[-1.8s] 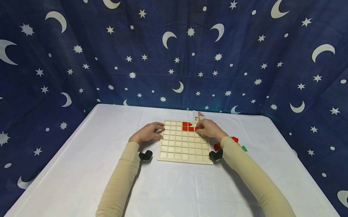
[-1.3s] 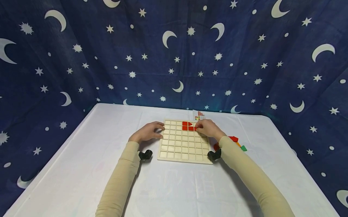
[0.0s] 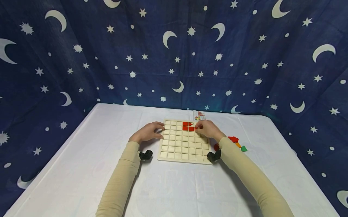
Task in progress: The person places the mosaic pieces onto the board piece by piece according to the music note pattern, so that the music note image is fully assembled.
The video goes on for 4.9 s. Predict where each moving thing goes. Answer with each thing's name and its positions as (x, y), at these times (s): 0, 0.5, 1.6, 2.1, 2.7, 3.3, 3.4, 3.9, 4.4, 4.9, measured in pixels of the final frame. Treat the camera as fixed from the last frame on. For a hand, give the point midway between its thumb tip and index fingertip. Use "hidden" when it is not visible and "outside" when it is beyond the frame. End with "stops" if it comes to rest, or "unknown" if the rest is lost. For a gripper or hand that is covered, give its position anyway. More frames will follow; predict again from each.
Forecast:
red square tile: hidden hidden (231, 138) (231, 137) (231, 136) (221, 134) (217, 134) (199, 133) (187, 132) (186, 133)
right hand: (197, 131) (212, 130) (232, 138) (232, 139) (231, 138) (220, 136) (217, 135) (198, 135) (187, 134) (186, 134)

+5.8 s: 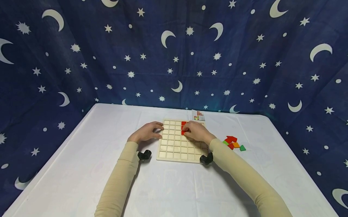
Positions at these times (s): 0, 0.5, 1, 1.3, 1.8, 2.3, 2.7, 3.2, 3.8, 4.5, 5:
red square tile: (234, 139) (234, 139) (234, 139) (234, 139) (234, 139) (234, 139) (233, 138) (233, 138) (233, 137) (233, 136) (220, 130)
right hand: (184, 133) (184, 133) (190, 130) (205, 128) (227, 133) (235, 140) (234, 140) (234, 140) (233, 139) (233, 138) (220, 132)

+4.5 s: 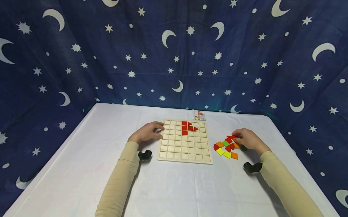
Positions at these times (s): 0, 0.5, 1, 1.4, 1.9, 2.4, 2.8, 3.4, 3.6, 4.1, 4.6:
red square tile: (234, 136) (221, 130) (197, 132) (191, 133) stops
right hand: (234, 138) (221, 132) (196, 133) (191, 134) (191, 134) (191, 133) (207, 129) (228, 139) (229, 141) (228, 140) (227, 139)

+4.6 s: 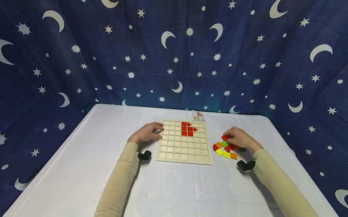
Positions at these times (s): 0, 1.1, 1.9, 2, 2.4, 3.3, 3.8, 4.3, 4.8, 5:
red square tile: (225, 138) (224, 136) (204, 134) (202, 134) (197, 134) stops
right hand: (226, 139) (225, 138) (205, 136) (203, 136) (198, 134) (198, 135) (198, 135) (198, 135) (206, 133) (216, 134)

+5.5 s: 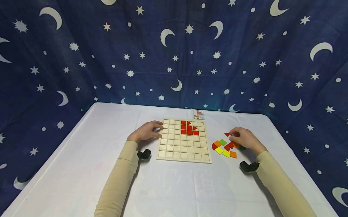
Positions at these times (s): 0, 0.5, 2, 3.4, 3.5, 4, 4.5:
red triangle tile: (227, 134) (227, 134) (221, 131) (202, 133) stops
right hand: (231, 137) (228, 135) (220, 134) (203, 134) (203, 134) (202, 135) (206, 133)

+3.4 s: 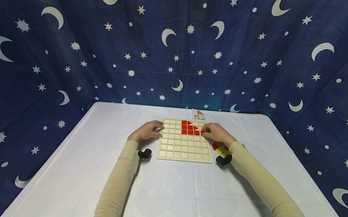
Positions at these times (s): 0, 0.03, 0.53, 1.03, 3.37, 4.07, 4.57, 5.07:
orange square tile: (218, 143) (218, 143) (218, 143) (218, 143) (218, 140) (217, 138) (209, 135) (199, 136)
right hand: (203, 134) (203, 134) (203, 134) (207, 133) (219, 141) (218, 139) (210, 135) (200, 136)

